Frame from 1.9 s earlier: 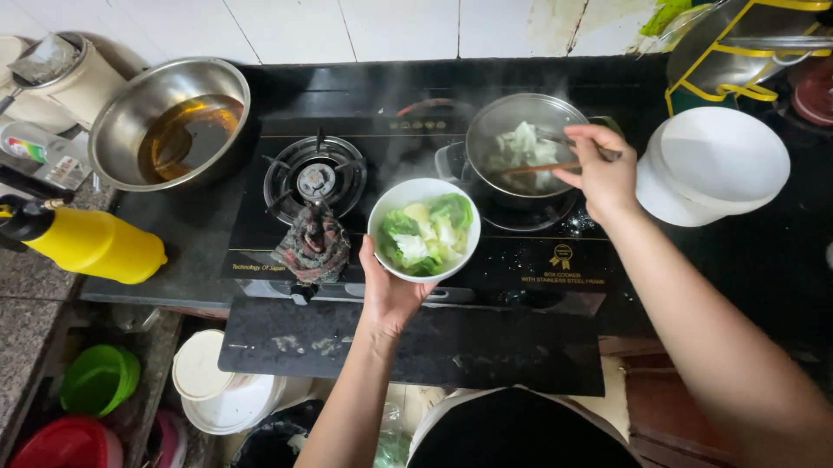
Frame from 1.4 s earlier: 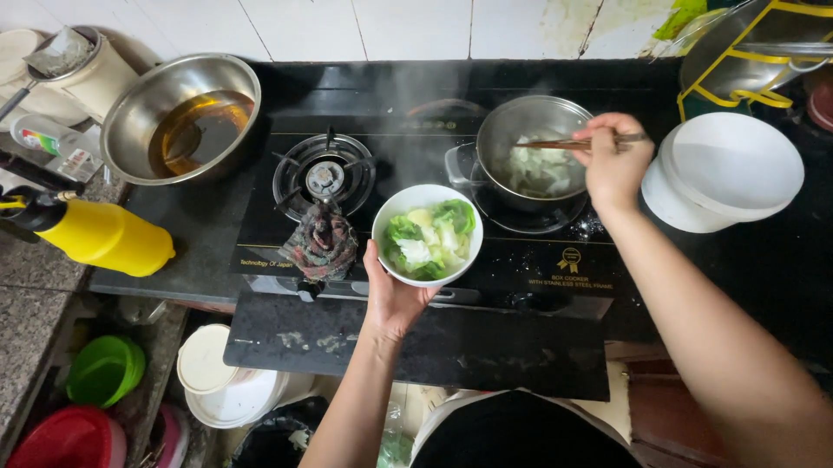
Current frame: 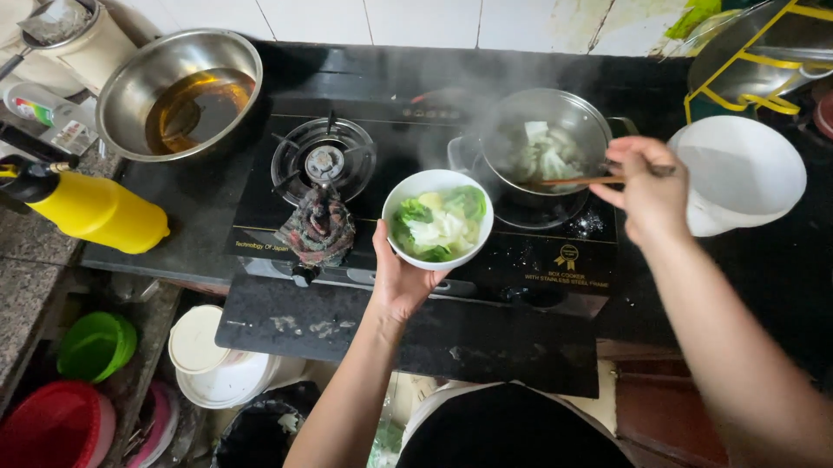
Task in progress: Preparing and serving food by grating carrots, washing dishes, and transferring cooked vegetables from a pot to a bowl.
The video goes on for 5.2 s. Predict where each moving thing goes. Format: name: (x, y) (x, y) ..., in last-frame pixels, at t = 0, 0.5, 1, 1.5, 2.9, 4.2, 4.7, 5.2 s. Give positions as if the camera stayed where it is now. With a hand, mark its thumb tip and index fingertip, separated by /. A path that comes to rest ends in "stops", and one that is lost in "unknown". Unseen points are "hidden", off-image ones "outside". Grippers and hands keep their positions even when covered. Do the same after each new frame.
white bowl of cooked greens: (437, 220) (438, 223) (452, 218) (444, 221) (454, 219) (442, 221) (429, 226) (436, 225)
pair of brown wooden chopsticks: (605, 178) (596, 168) (583, 183) (620, 134) (573, 196) (602, 171) (589, 150) (622, 141)
left hand: (383, 217)/(435, 211) (381, 218)/(435, 219) (397, 215)/(444, 211) (389, 220)/(439, 214) (398, 217)/(445, 212) (401, 226)/(432, 212) (388, 230)/(423, 222) (398, 232)/(427, 218)
right hand: (626, 149)/(612, 146) (628, 147)/(623, 131) (618, 148)/(606, 135) (644, 109)/(638, 101) (617, 164)/(611, 156) (627, 140)/(621, 125) (593, 129)/(588, 118) (673, 116)/(673, 97)

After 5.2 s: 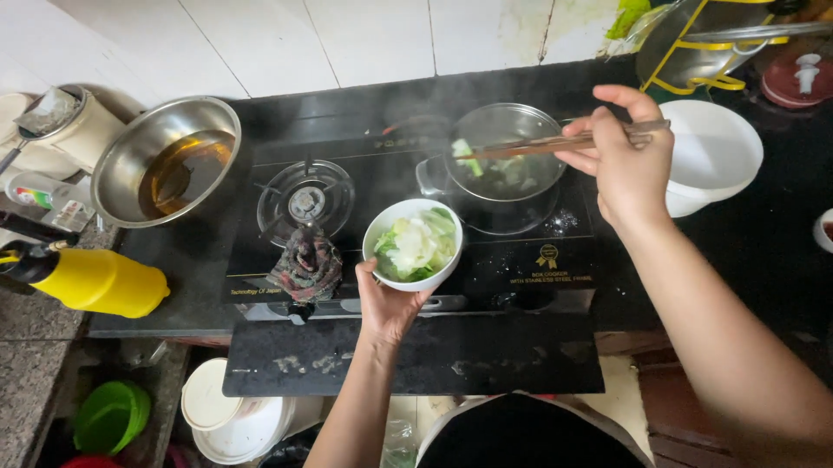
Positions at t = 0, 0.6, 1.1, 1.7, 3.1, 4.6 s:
white bowl of cooked greens: (413, 244) (414, 238) (402, 243) (407, 243) (413, 219) (483, 113)
pair of brown wooden chopsticks: (560, 142) (582, 148) (582, 156) (575, 155) (503, 233) (495, 168)
cooked cabbage pieces: (415, 244) (415, 244) (415, 244) (415, 244) (415, 244) (517, 115)
left hand: (376, 257)/(405, 240) (379, 252)/(409, 235) (367, 254)/(399, 238) (371, 252)/(403, 237) (381, 232)/(406, 216) (487, 121)/(453, 110)
right hand: (598, 113)/(594, 96) (595, 117)/(588, 106) (598, 125)/(591, 113) (607, 127)/(605, 110) (497, 255)/(475, 257) (486, 165)/(472, 195)

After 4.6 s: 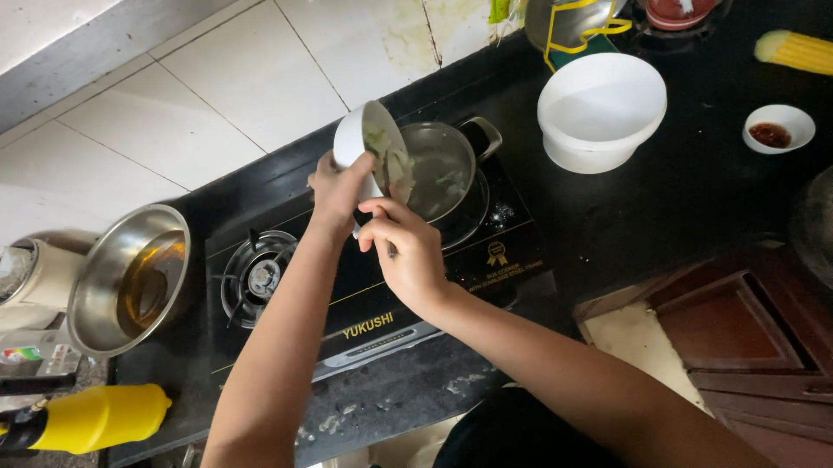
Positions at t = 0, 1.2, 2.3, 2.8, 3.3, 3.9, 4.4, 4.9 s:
white bowl of cooked greens: (372, 153) (338, 202) (295, 335) (580, 425) outside outside outside outside
pair of brown wooden chopsticks: (389, 208) (396, 251) (526, 244) stops
cooked cabbage pieces: (388, 156) (331, 206) (278, 341) outside outside hidden hidden hidden
left hand: (374, 162)/(348, 158) (308, 228)/(340, 215) (262, 380)/(280, 334) unknown
right hand: (370, 216)/(366, 248) (390, 288)/(377, 301) (487, 303)/(498, 265) (567, 374)/(583, 339) outside outside outside outside

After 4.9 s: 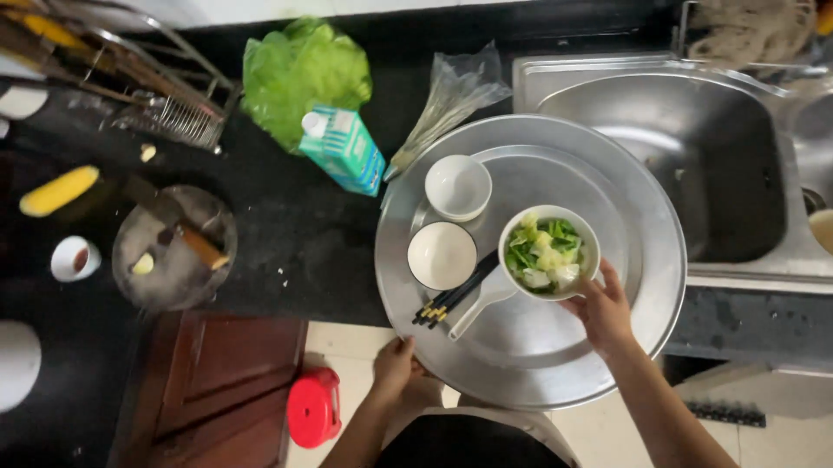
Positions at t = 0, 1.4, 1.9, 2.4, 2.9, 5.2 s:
white bowl of cooked greens: (549, 254) (518, 279) stops
small white bowl of red dipping sauce: (75, 259) (75, 259) (75, 259) (76, 250) (66, 241) (552, 201)
cooked cabbage pieces: (545, 255) (513, 288) stops
left hand: (413, 337)/(418, 346) (266, 423)/(274, 419) (119, 329)/(133, 324) (97, 255)/(43, 249) (88, 247)/(25, 225) (536, 231)/(582, 169)

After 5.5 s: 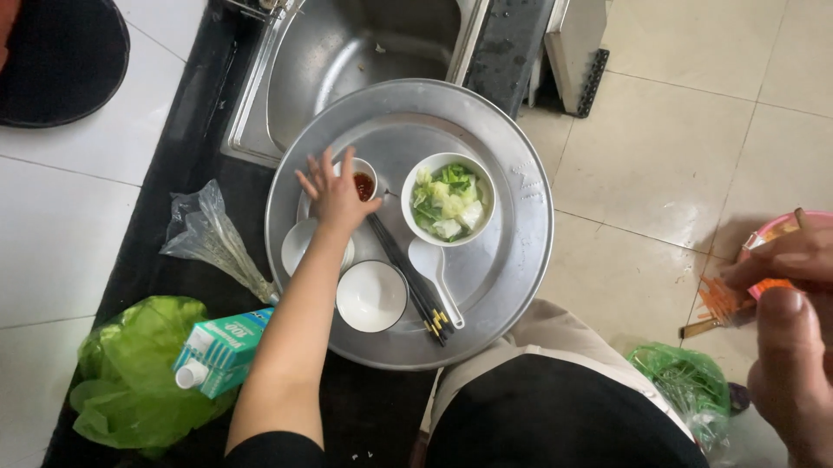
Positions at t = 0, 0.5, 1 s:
left hand: (383, 202)/(353, 155) (382, 189)/(387, 186) (386, 184)/(384, 170)
right hand: (788, 288)/(750, 275) (827, 311)/(811, 288) (830, 315)/(826, 308)

